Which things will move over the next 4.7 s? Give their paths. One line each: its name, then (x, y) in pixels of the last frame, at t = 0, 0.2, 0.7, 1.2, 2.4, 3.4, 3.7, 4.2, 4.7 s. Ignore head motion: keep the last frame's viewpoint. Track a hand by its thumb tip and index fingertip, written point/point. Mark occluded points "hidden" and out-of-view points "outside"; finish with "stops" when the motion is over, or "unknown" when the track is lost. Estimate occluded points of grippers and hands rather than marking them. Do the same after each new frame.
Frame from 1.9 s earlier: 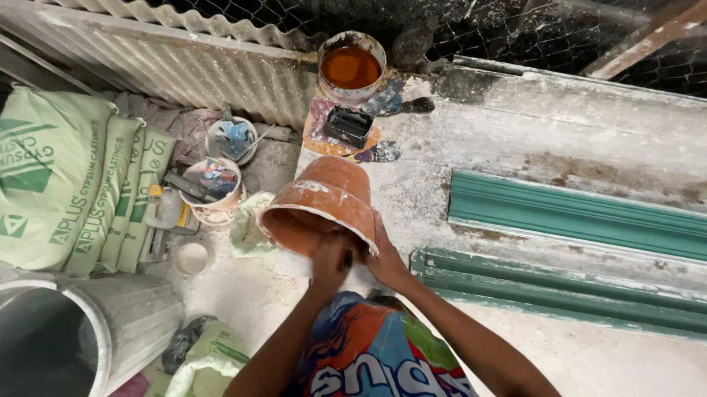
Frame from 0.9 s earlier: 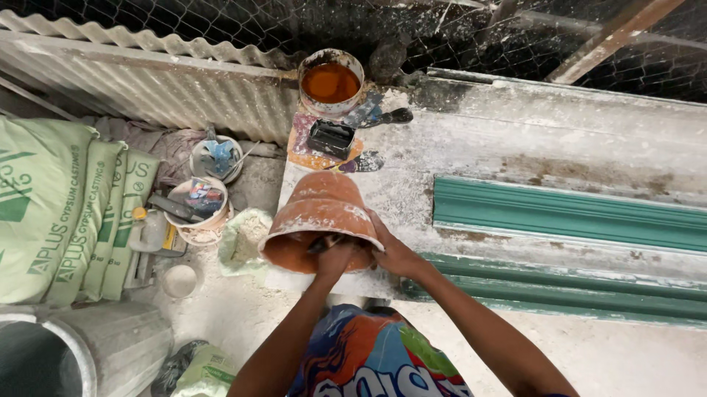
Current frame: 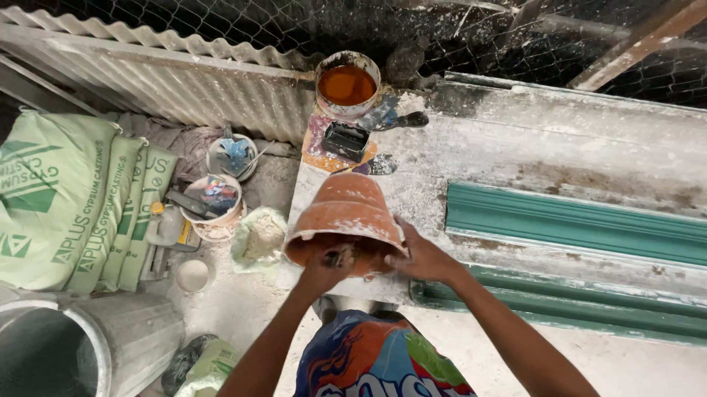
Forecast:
terracotta-colored plastic pot: (346, 224) (340, 224) (340, 223) (341, 228) (340, 244) (325, 239) (414, 271) outside outside
wide paintbrush with yellow ferrule: (340, 257) (338, 242) (350, 265) (347, 267) (359, 231) (349, 245) (421, 277) outside outside
left hand: (360, 257)/(361, 244) (346, 229)/(344, 224) (360, 259)/(360, 247) (373, 261)/(369, 249) (365, 220)/(359, 222) (362, 254)/(360, 243) (420, 269)/(445, 255) outside outside
right hand: (387, 260)/(398, 211) (385, 257)/(386, 206) (380, 267)/(393, 222) (372, 257)/(391, 222) (342, 207)/(326, 192) (340, 219)/(334, 198) (469, 268)/(469, 241) outside outside

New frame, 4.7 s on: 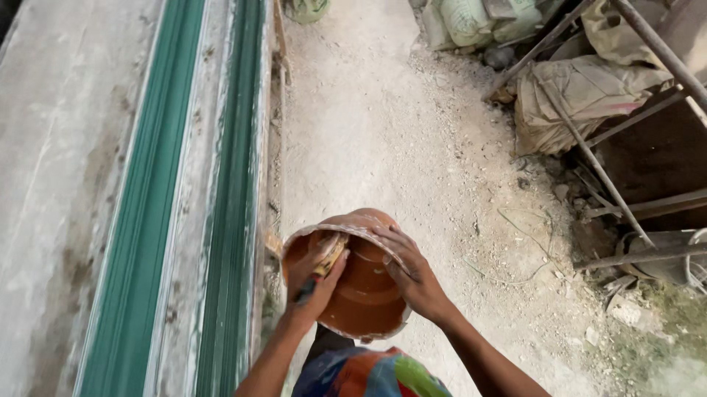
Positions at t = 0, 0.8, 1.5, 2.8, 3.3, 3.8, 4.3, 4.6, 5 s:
terracotta-colored plastic pot: (348, 276) (347, 40) (371, 17) (297, 365) outside outside outside outside outside
wide paintbrush with yellow ferrule: (325, 264) (332, 100) hidden (280, 337) outside outside outside outside outside
left hand: (340, 260)/(334, 240) (355, 91)/(351, 90) (377, 93)/(375, 89) (294, 338)/(283, 352) outside outside outside outside outside
right hand: (384, 259)/(371, 238) (386, 64)/(368, 38) (385, 11)/outside (237, 304)/(207, 361) outside outside outside outside outside

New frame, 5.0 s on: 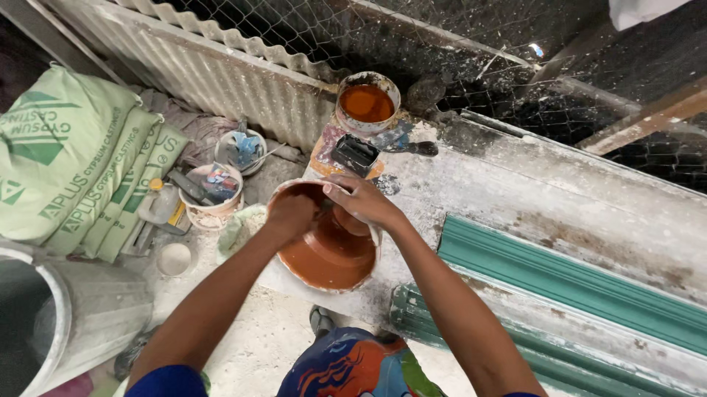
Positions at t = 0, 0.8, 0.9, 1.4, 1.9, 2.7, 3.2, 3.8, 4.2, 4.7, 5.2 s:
terracotta-colored plastic pot: (325, 236) (319, 238) (318, 240) (322, 237) (323, 238) (331, 249) (327, 252) (324, 248) (329, 251) (339, 242) (339, 229)
wide paintbrush with yellow ferrule: (324, 206) (347, 233) (342, 238) (309, 228) (303, 216) (342, 262) (339, 272) (322, 232) (348, 270) (275, 228) (241, 237)
left hand: (333, 219)/(322, 214) (361, 239)/(357, 233) (345, 224)/(339, 218) (311, 222)/(310, 220) (297, 221)/(294, 217) (367, 263)/(359, 259) (343, 263)/(339, 265) (334, 230)/(334, 218) (361, 277)/(355, 287) (286, 225)/(283, 219) (252, 230)/(255, 220)
right hand: (318, 186)/(319, 178) (304, 186)/(305, 182) (300, 190)/(301, 182) (308, 181)/(311, 170) (320, 182)/(320, 178) (350, 206)/(343, 196) (324, 213)/(317, 200) (336, 201)/(328, 192) (344, 209)/(335, 196) (378, 204)/(371, 194) (399, 217)/(395, 206)

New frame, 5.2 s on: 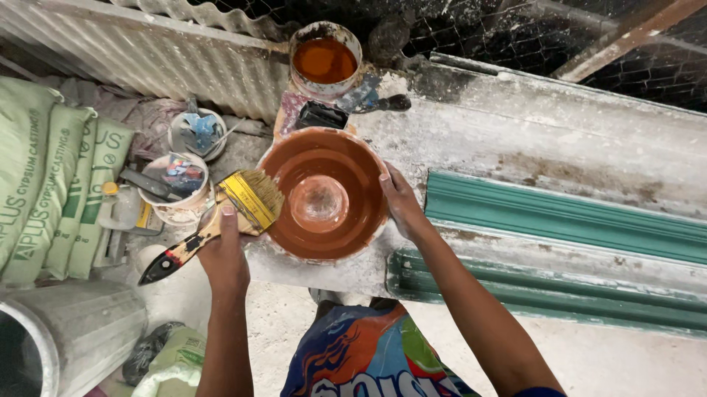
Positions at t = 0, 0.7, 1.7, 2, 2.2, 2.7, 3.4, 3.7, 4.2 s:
wide paintbrush with yellow ferrule: (219, 223) (353, 192) (361, 169) (332, 179) (316, 183) (305, 187) (298, 184) (300, 185) (307, 176)
left hand: (229, 213)/(230, 202) (350, 186)/(364, 149) (362, 173)/(372, 112) (339, 179)/(348, 122) (325, 182)/(336, 126) (326, 195)/(325, 145) (319, 199)/(323, 171) (318, 202)/(327, 165) (315, 195)/(324, 173)
right hand: (383, 172)/(377, 160) (370, 189)/(375, 168) (368, 168)/(365, 154) (344, 178)/(338, 162) (330, 179)/(324, 164) (319, 168)/(326, 141) (312, 169)/(318, 154) (313, 170)/(320, 161) (318, 164)/(318, 159)

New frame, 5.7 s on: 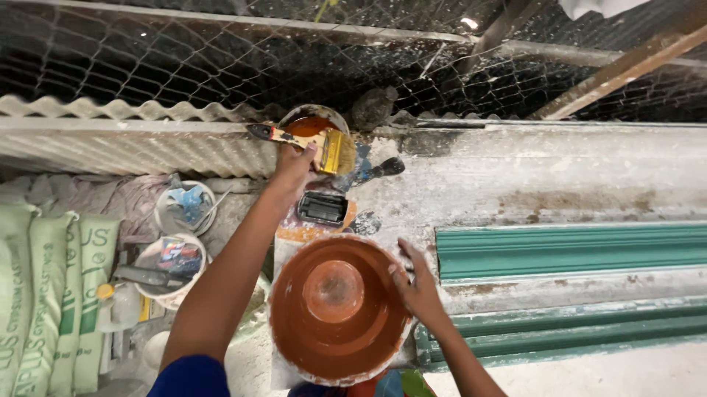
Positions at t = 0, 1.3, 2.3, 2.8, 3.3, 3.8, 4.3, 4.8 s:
terracotta-colored plastic pot: (340, 309) (335, 311) (335, 311) (335, 311) (343, 297) (350, 303) (363, 311) (346, 310)
wide paintbrush with yellow ferrule: (309, 146) (324, 141) stops
left hand: (318, 135)/(309, 135) (325, 284)/(336, 261) (357, 374)/(374, 337) (311, 323)/(326, 309) (266, 295)/(260, 274) (288, 302)/(285, 290) (298, 318)/(291, 287) (285, 300)/(262, 274)
right hand: (394, 267)/(402, 243) (388, 275)/(396, 250) (367, 345)/(381, 333) (377, 311)/(381, 296) (390, 302)/(397, 276) (399, 327)/(400, 291) (409, 327)/(410, 301) (403, 322)/(401, 286)

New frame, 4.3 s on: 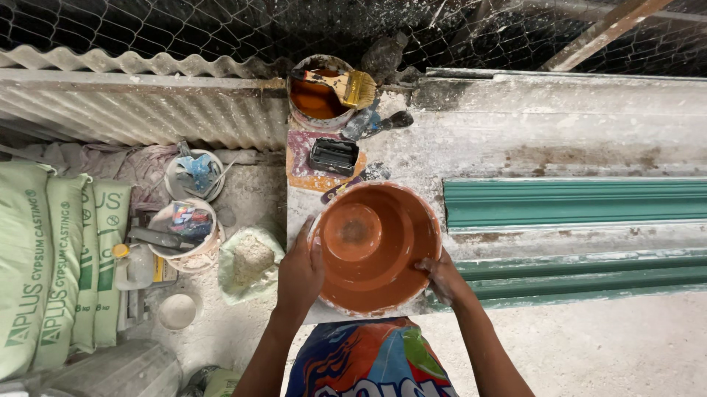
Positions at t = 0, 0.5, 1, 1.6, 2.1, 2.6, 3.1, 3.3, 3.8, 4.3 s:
terracotta-colored plastic pot: (374, 249) (359, 249) (354, 242) (362, 242) (392, 270) (385, 276) (401, 235) (399, 224) (405, 222) (405, 222)
small black rectangular container: (334, 156) (334, 156) (334, 156) (334, 156) (334, 156) (347, 158) (332, 168) (316, 175) (306, 235) (236, 253)
left hand: (317, 243)/(309, 217) (304, 229)/(281, 208) (294, 227)/(290, 212) (318, 226)/(308, 204) (319, 213)/(306, 192) (345, 168)/(337, 160) (337, 190)/(312, 169) (325, 191)/(284, 164) (322, 271)/(288, 245) (228, 250)/(232, 241)
right hand: (419, 263)/(419, 242) (412, 257)/(411, 228) (420, 255)/(406, 240) (415, 250)/(415, 228) (446, 253)/(443, 238) (442, 267)/(439, 253) (454, 235)/(451, 226) (450, 219)/(446, 208) (311, 231)/(325, 188) (321, 276)/(317, 248)

